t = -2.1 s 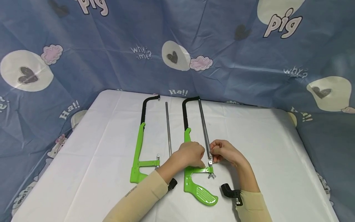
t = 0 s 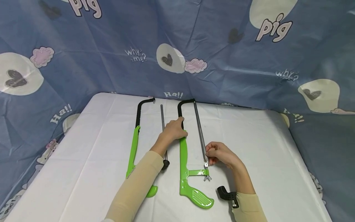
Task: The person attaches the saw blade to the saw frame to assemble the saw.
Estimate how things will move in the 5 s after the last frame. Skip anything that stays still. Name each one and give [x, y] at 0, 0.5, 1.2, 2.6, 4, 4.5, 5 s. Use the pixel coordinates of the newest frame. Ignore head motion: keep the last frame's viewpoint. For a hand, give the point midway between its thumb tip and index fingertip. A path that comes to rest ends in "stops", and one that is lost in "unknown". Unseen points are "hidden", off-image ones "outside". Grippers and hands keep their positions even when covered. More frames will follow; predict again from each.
left hand: [181, 125] [180, 126] [180, 127] [182, 128] [182, 130] [182, 127] [191, 153]

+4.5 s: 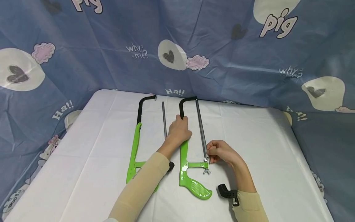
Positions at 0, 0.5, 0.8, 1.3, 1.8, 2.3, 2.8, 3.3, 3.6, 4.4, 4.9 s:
left hand: [183, 125] [192, 151] [194, 166] [192, 166] [192, 167] [194, 167] [193, 166] [194, 166] [194, 166] [198, 168] [198, 167]

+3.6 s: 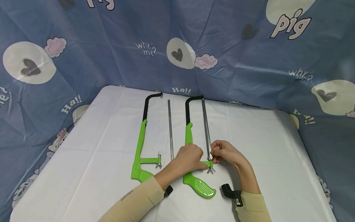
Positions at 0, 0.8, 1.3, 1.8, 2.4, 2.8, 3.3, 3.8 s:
left hand: [199, 165] [203, 167] [203, 166] [200, 167] [195, 166] [193, 165] stops
right hand: [207, 152] [207, 152] [207, 152] [207, 152] [207, 151] [207, 152] [208, 153] [211, 169]

